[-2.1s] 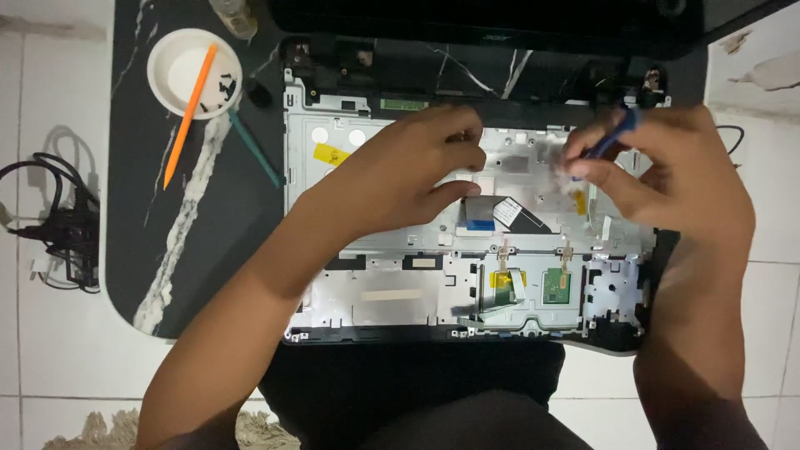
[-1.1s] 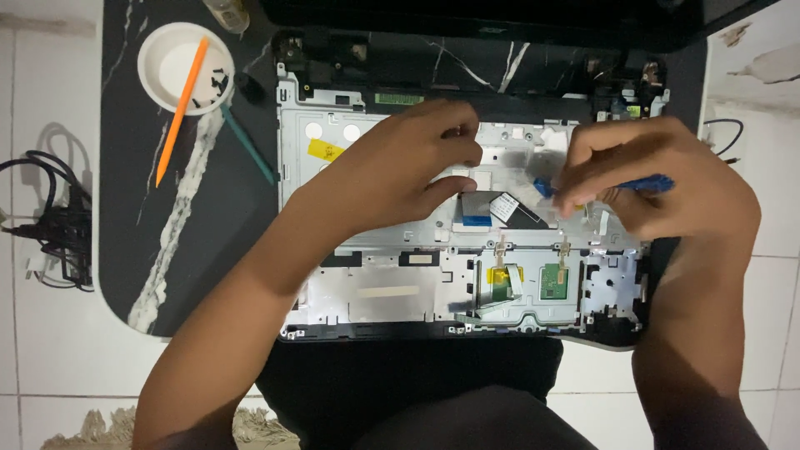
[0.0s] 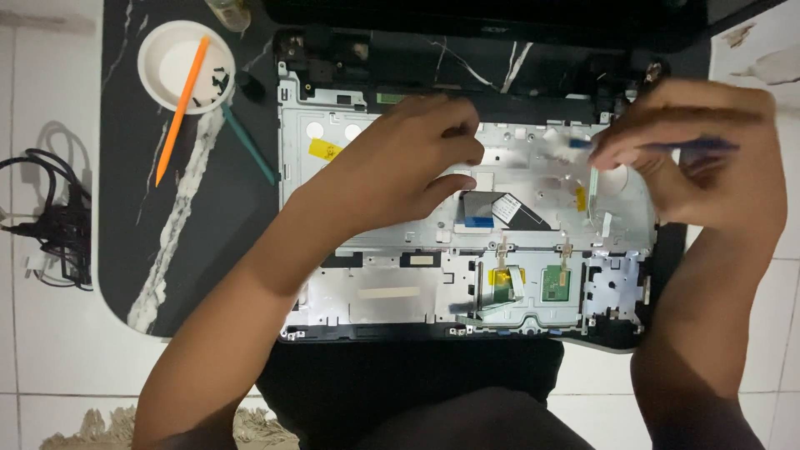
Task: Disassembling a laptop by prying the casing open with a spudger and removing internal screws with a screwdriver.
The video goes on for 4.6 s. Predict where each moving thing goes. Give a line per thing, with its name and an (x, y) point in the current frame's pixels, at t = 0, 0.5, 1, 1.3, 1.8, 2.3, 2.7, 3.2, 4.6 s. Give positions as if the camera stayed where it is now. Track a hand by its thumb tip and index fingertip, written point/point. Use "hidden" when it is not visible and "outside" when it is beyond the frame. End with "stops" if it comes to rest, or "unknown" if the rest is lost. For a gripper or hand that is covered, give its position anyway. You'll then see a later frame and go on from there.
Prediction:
blue plastic spudger: (652, 145) (608, 140) (611, 96) (571, 119) (563, 104) (562, 111) (561, 104) (663, 55) (614, 133)
left hand: (464, 181)/(465, 168) (472, 176)/(469, 125) (472, 174)/(472, 123) (471, 174)/(478, 124) (473, 177)/(478, 127) (472, 178)/(478, 127) (471, 179)/(476, 126) (498, 206)/(525, 131) (483, 179)/(488, 127)
right hand: (657, 153)/(592, 159) (601, 135)/(559, 141) (589, 113)/(567, 122) (553, 122)/(528, 114) (521, 118)/(532, 102) (521, 136)/(527, 112) (537, 116)/(530, 99) (653, 64)/(571, 100) (587, 131)/(552, 141)

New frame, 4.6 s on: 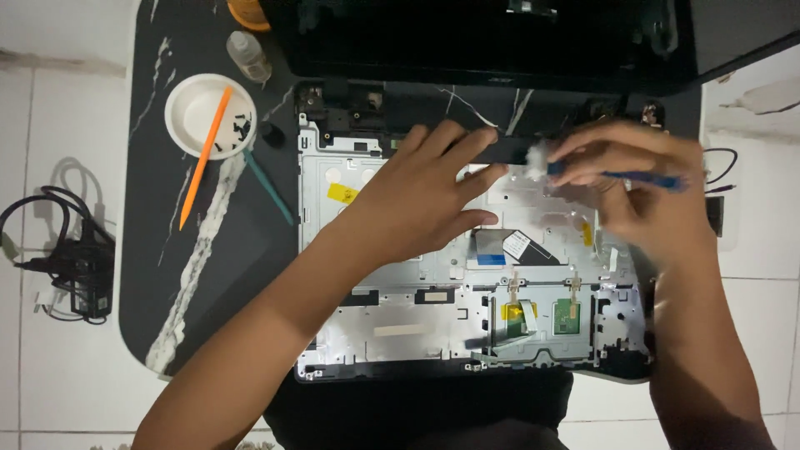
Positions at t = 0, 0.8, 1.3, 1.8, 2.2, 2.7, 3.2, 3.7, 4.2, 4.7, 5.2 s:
blue plastic spudger: (618, 175) (606, 168) (602, 173) (614, 170) (606, 186) (663, 118) (571, 141) (636, 113) (589, 246) (566, 263) (594, 252)
left hand: (493, 216)/(497, 169) (490, 214)/(496, 170) (491, 215)/(493, 157) (493, 217)/(491, 156) (495, 216)/(494, 151) (497, 234)/(501, 160) (502, 242)/(507, 147) (487, 289)/(502, 170) (468, 280)/(499, 176) (469, 277)/(497, 174) (495, 236)/(492, 174)
right hand: (592, 172)/(559, 182) (606, 160)/(551, 170) (585, 163)/(556, 185) (611, 156)/(570, 174) (571, 186)/(552, 197) (619, 138)/(607, 141) (526, 185)/(577, 178) (573, 154)/(609, 158) (572, 273)/(566, 264) (550, 259)/(540, 276) (570, 267)/(561, 263)

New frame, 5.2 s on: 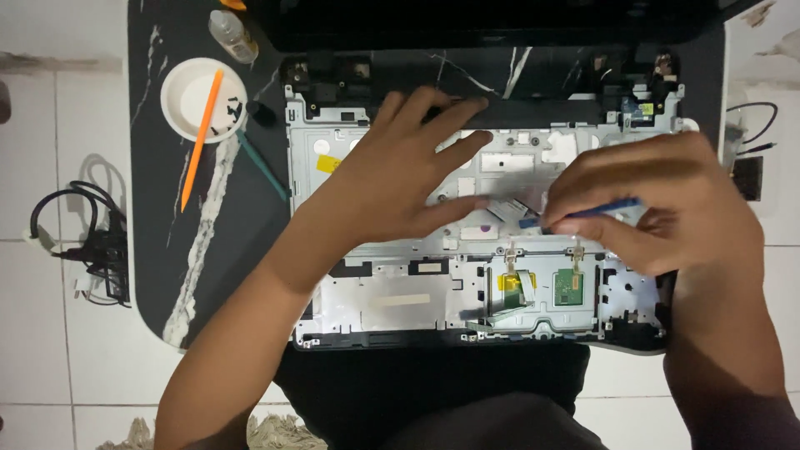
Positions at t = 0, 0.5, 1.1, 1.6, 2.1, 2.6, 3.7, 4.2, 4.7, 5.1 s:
blue plastic spudger: (582, 212) (554, 228) (568, 239) (569, 252) (573, 236) (555, 225) (628, 145) (735, 236) (693, 223) (681, 220)
left hand: (486, 204)/(481, 139) (485, 196)/(485, 136) (485, 195)/(483, 138) (486, 196)/(481, 138) (485, 214)/(484, 137) (471, 221)/(483, 137) (474, 251)/(481, 140) (467, 242)/(481, 140) stops
right hand: (555, 229)/(549, 227) (540, 228)/(531, 248) (573, 216)/(548, 258) (604, 232)/(550, 274) (590, 232)/(549, 262) (569, 212)/(528, 239) (594, 161)/(588, 162) (710, 244)/(696, 241) (664, 218)/(653, 223) (641, 211)/(649, 223)

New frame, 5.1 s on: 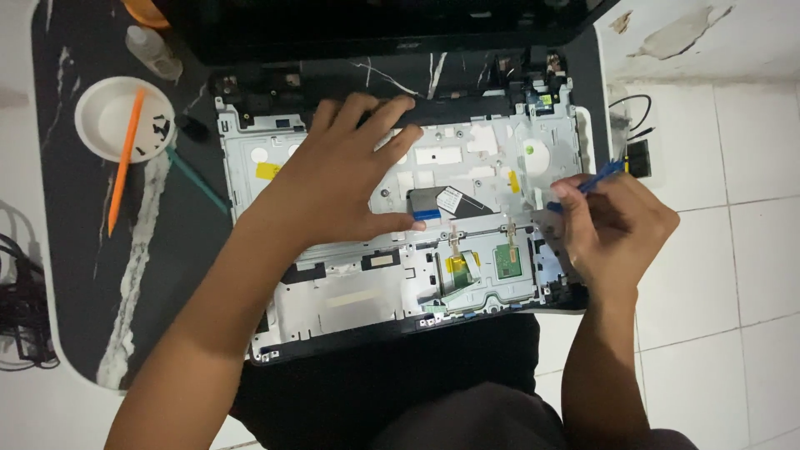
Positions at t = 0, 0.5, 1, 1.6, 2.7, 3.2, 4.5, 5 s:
blue plastic spudger: (589, 185) (602, 197) (608, 201) (635, 184) (631, 107) (609, 114) (617, 117) (591, 134)
right hand: (558, 181)/(566, 192) (572, 177)/(582, 201) (580, 177)/(587, 197) (613, 172)/(596, 177) (606, 105)/(596, 117) (573, 111)/(570, 122) (582, 128)/(567, 133) (597, 140)/(563, 130)

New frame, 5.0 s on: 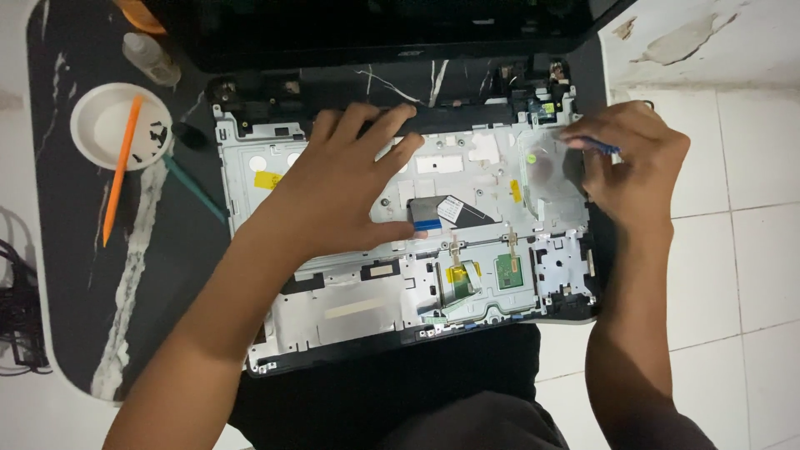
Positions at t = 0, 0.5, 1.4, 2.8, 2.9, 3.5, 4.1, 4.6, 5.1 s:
blue plastic spudger: (592, 145) (637, 119) (625, 97) (630, 80) (626, 80) (624, 77) (626, 79) (628, 78) (625, 88)
right hand: (599, 151)/(565, 141) (605, 118)/(585, 121) (586, 101)/(578, 109) (559, 119)/(610, 125) (556, 120)/(605, 124) (570, 120)/(605, 123) stops

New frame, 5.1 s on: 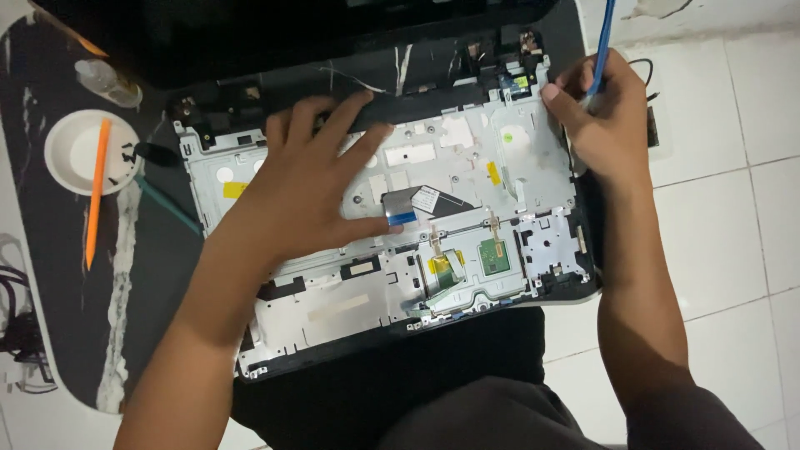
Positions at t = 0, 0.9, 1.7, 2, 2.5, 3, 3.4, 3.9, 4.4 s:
blue plastic spudger: (601, 50) (608, 50) (609, 47) (611, 39) (607, 63) (610, 53) (608, 41) (608, 45) (610, 64)
left hand: (392, 227)/(386, 130) (356, 203)/(350, 113) (237, 147)/(212, 128) (200, 138)/(167, 146) (185, 145)/(157, 139) (166, 139)/(149, 144) (165, 138)/(159, 141) (163, 126)/(169, 120) (310, 166)/(277, 119)

